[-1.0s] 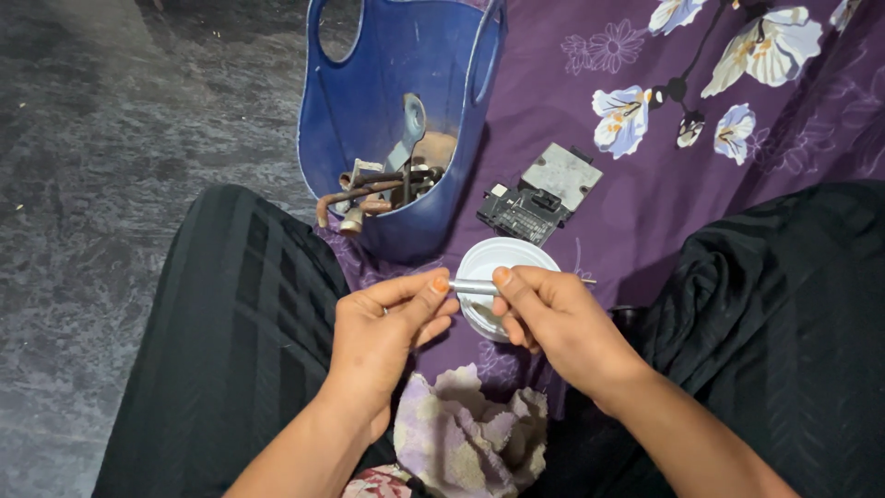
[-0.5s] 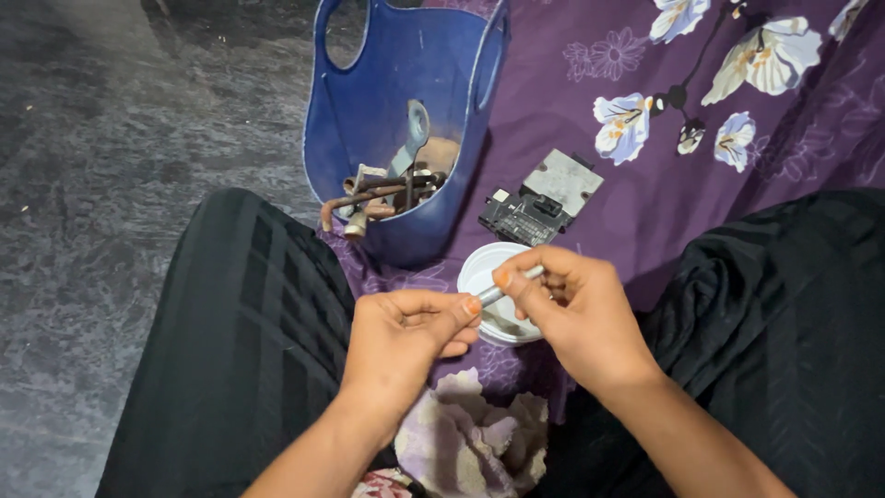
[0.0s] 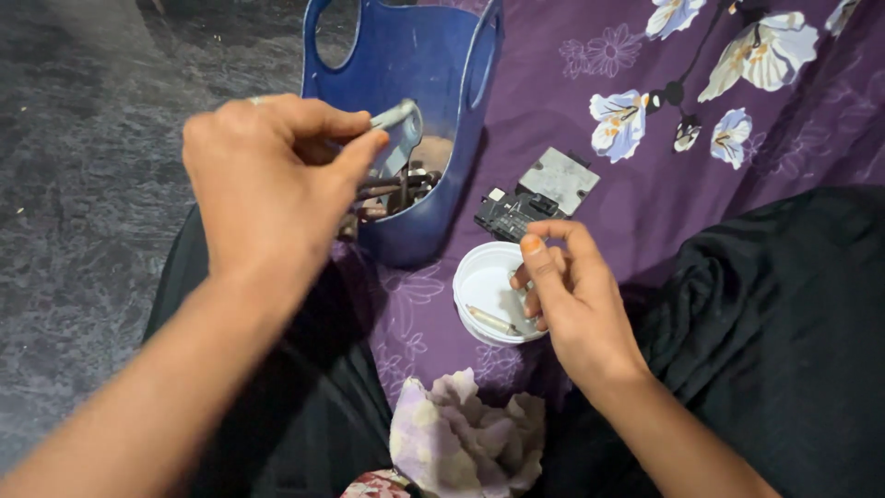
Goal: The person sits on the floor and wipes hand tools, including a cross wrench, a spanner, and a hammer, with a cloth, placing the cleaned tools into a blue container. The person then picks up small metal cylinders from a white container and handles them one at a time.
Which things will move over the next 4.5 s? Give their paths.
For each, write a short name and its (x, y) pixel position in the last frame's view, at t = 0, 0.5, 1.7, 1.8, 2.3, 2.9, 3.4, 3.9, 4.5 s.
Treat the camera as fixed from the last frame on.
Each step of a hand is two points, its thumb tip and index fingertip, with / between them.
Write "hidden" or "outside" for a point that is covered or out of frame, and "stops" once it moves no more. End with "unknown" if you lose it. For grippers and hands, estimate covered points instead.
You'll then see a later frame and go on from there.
small metal cylinder: (386, 119) (394, 125) (407, 134) (417, 133) hidden hidden hidden hidden hidden
small metal cylinder: (491, 321) (491, 321) (491, 321) (491, 321) (491, 321) (491, 321) (467, 317) (470, 289) (469, 301)
left hand: (375, 124)/(356, 108) (382, 123)/(367, 114) (395, 139)/(390, 106) (410, 149)/(410, 105) (355, 103)/(389, 56) (458, 356)/(466, 313) (460, 332)/(461, 300) (445, 299)/(444, 288) (439, 308)/(445, 294)
right hand: (531, 241)/(525, 237) (534, 240)/(521, 246) (520, 255)/(512, 257) (520, 259)/(512, 261) (490, 343)/(494, 302) (490, 364)/(490, 326) (479, 312)/(471, 300) (500, 278)/(489, 279) (488, 298)/(501, 321)

